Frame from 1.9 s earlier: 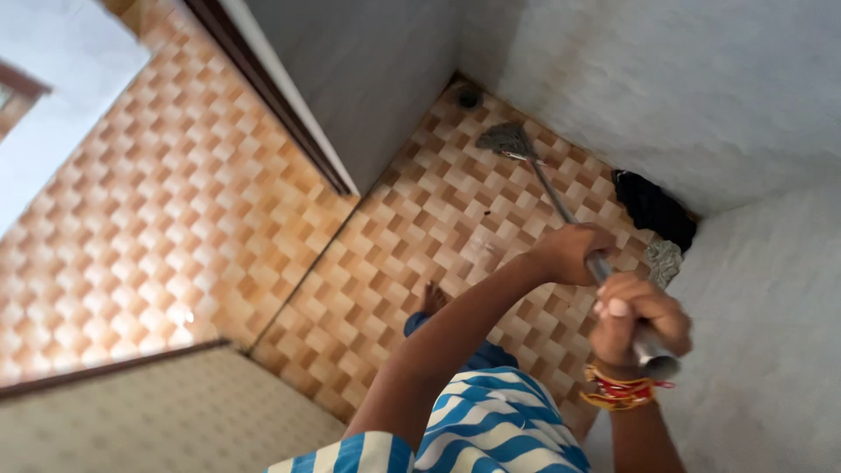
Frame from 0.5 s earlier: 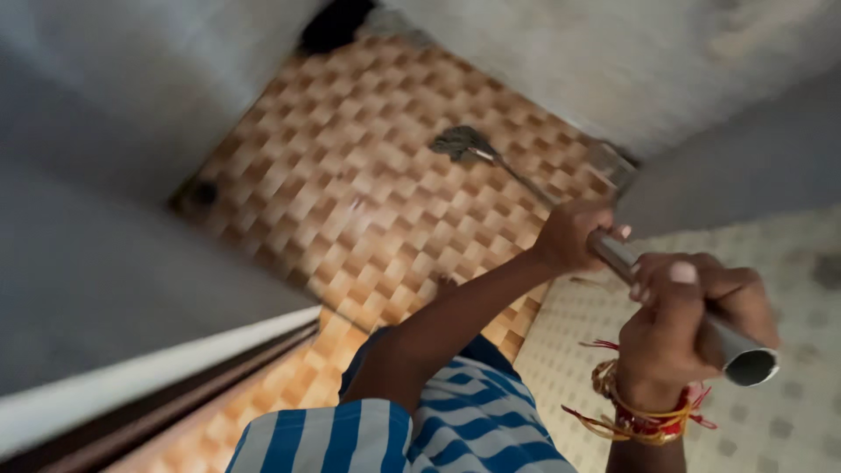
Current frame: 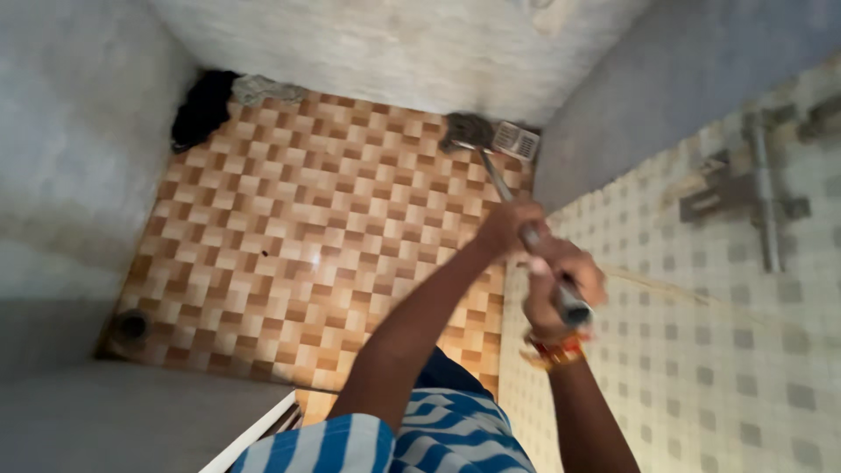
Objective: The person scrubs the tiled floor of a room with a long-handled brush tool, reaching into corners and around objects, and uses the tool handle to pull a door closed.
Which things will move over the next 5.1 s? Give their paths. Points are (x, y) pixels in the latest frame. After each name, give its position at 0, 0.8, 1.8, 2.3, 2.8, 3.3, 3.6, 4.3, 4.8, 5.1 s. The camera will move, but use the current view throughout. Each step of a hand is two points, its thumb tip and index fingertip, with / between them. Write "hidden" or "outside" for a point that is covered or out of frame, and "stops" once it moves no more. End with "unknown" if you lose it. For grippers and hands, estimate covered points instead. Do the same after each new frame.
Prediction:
string mop with steel handle: (505, 194) (457, 246) (404, 227) (396, 174) (375, 279) (392, 154) (376, 194) (400, 182) (367, 243) (344, 352)
left hand: (543, 246)/(537, 233) (525, 300)/(508, 290) (455, 257)/(433, 265) (430, 200)/(425, 201) (473, 294)/(447, 297) (435, 173)/(430, 172) (456, 202)/(451, 185) (468, 215)/(450, 212) (475, 247)/(475, 221) (518, 352)/(494, 319)
right hand: (543, 263)/(550, 275) (505, 352)/(525, 364) (403, 300)/(420, 313) (388, 211)/(401, 221) (403, 352)/(433, 369) (392, 187)/(400, 197) (396, 206)/(422, 221) (425, 233)/(438, 246) (430, 258)/(433, 266) (468, 440)/(483, 455)

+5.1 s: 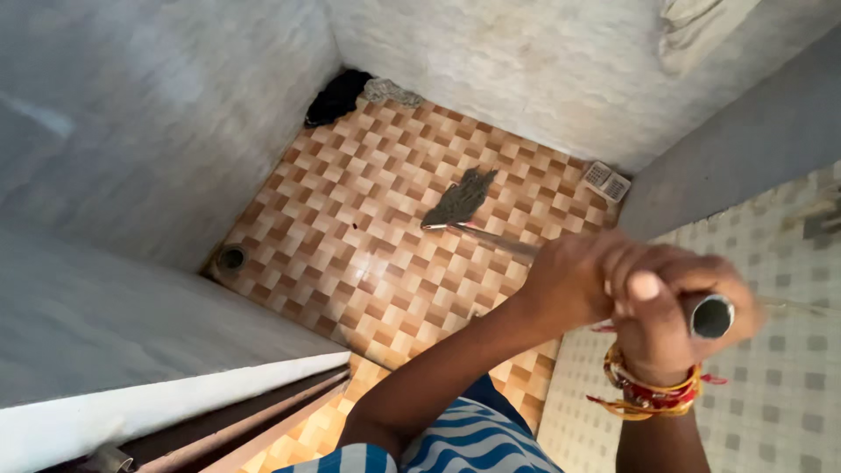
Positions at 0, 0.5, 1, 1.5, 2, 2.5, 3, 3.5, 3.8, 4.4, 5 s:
string mop with steel handle: (513, 246) (486, 160) (469, 99) (487, 257) (437, 182) (394, 139) (405, 278) (409, 220) (398, 146) (381, 208) (387, 284)
left hand: (649, 289)/(632, 258) (552, 188)/(542, 188) (509, 112)/(503, 107) (608, 250)/(595, 228) (521, 191)/(506, 187) (421, 167)/(422, 171) (501, 246)/(490, 237) (506, 201)/(497, 181) (466, 157)/(456, 155) (450, 220)/(443, 198) (495, 261)/(493, 242)
right hand: (651, 279)/(657, 298) (526, 189)/(535, 200) (491, 97)/(502, 110) (624, 240)/(631, 262) (511, 191)/(515, 203) (407, 180)/(420, 184) (458, 255)/(487, 268) (485, 205)/(504, 217) (440, 159)/(449, 165) (416, 222)/(433, 230) (483, 248)/(500, 270)

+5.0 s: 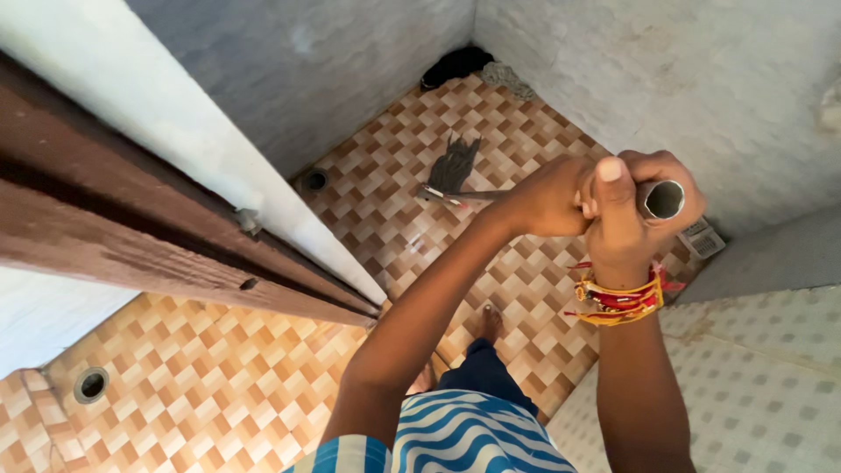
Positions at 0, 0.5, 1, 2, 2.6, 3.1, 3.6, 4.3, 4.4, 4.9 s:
string mop with steel handle: (493, 196) (513, 132) (506, 160) (476, 172) (465, 166) (449, 174) (447, 122) (452, 187) (451, 183) (445, 125)
left hand: (593, 218)/(598, 200) (564, 181)/(572, 159) (551, 201)/(538, 193) (534, 207)/(522, 200) (547, 182)/(534, 160) (551, 205)/(549, 168) (485, 158)/(484, 147) (550, 190)/(536, 170) (549, 191)/(541, 170) (484, 160)/(475, 156)
right hand: (614, 164)/(616, 199) (574, 146)/(570, 164) (534, 196)/(549, 208) (524, 205)/(525, 210) (511, 167)/(539, 176) (508, 176)/(531, 187) (467, 146)/(479, 154) (512, 157)/(535, 171) (520, 165)/(538, 176) (464, 157)/(476, 164)

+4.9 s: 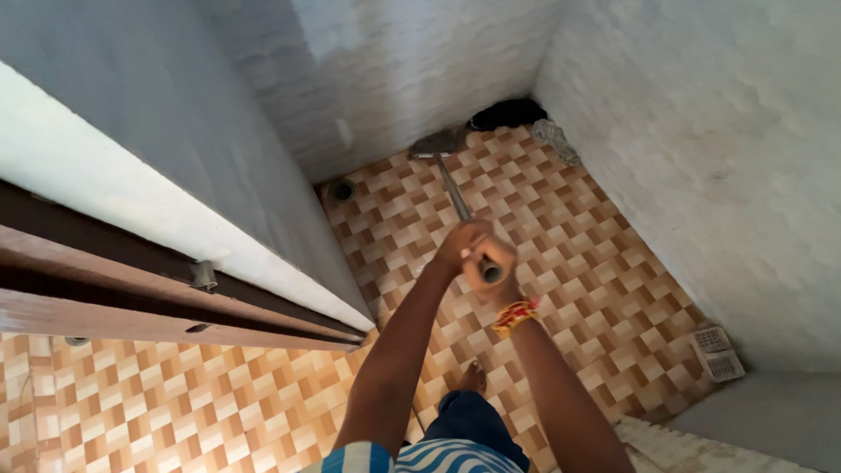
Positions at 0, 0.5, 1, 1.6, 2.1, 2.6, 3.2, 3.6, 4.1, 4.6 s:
string mop with steel handle: (460, 206) (450, 274) (451, 279) (446, 211) (424, 287) (450, 200) (428, 275) (444, 240) (451, 183) (426, 267)
left hand: (492, 248)/(486, 239) (525, 307)/(520, 289) (545, 322)/(546, 299) (500, 201)/(485, 195) (515, 271)/(501, 269) (502, 202)/(493, 201) (519, 245)/(507, 231) (524, 234)/(510, 232) (493, 202)/(483, 204) (520, 238)/(510, 212)
right hand: (466, 249)/(477, 259) (478, 313)/(501, 331) (493, 315)/(510, 332) (459, 191)/(475, 209) (470, 262)/(488, 287) (482, 190)/(493, 213) (482, 215)/(497, 247) (503, 213)/(509, 233) (475, 189)/(483, 208) (472, 205)/(485, 232)

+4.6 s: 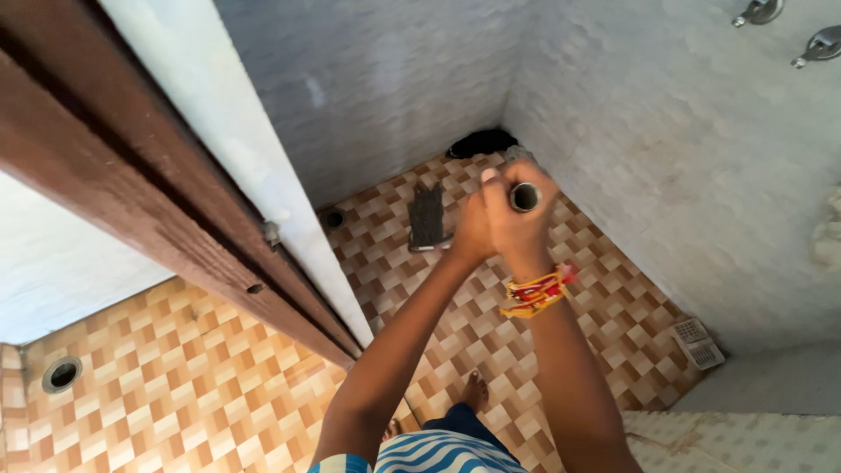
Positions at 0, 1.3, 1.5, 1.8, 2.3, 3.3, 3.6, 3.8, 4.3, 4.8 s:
string mop with steel handle: (449, 240) (470, 190) (469, 204) (552, 260) (761, 320) (634, 296) (563, 289) (545, 312) (544, 367) (375, 330)
cream checkered door: (729, 444) (729, 444) (729, 444) (729, 444) (729, 444) outside outside outside (786, 388) (701, 328)
left hand: (524, 213)/(513, 194) (502, 219)/(494, 215) (506, 243)/(505, 236) (625, 298)/(639, 275) outside (647, 309)/(638, 296) (575, 293)/(559, 293) (558, 312)/(540, 309) (558, 394)/(531, 362) (383, 356)/(368, 354)
right hand: (490, 174)/(503, 195) (484, 215)/(496, 223) (477, 229)/(486, 235) (651, 257)/(656, 266) outside outside (817, 236)/(812, 231) (773, 218)/(768, 210) (667, 180)/(658, 173) (577, 157)/(568, 157)

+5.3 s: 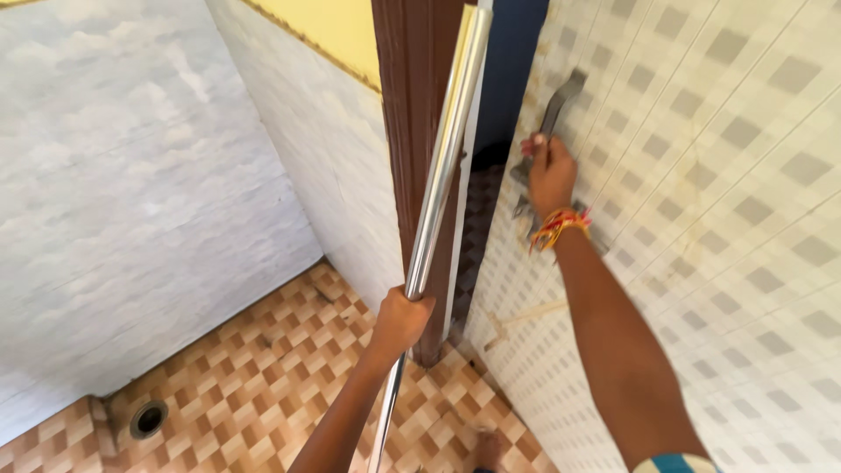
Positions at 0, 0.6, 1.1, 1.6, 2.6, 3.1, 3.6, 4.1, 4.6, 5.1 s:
string mop with steel handle: (415, 282) (468, 196) (495, 169) (510, 169) (491, 165) (501, 167) (478, 203) (416, 318) (327, 377) outside
cream checkered door: (664, 243) (657, 206) (670, 243) (659, 258) (649, 247) (627, 263) stops
metal sliding door bolt: (552, 210) (552, 210) (552, 210) (547, 231) (524, 218) (527, 217) (529, 219) (512, 220) stops
left hand: (428, 296)/(421, 310) (487, 208)/(486, 191) (513, 180)/(522, 125) (526, 179)/(536, 143) (506, 181)/(521, 136) (516, 180)/(528, 148) (491, 219)/(495, 200) (440, 321)/(432, 308) (359, 372)/(345, 355) (372, 417)/(364, 438)
right hand: (540, 136)/(531, 143) (515, 158)/(509, 155) (524, 185)/(526, 147) (513, 244)/(524, 229) (509, 224)/(512, 221) (502, 234)/(505, 235) (505, 229)/(512, 234) (417, 272)/(417, 255) (324, 366)/(334, 365) outside

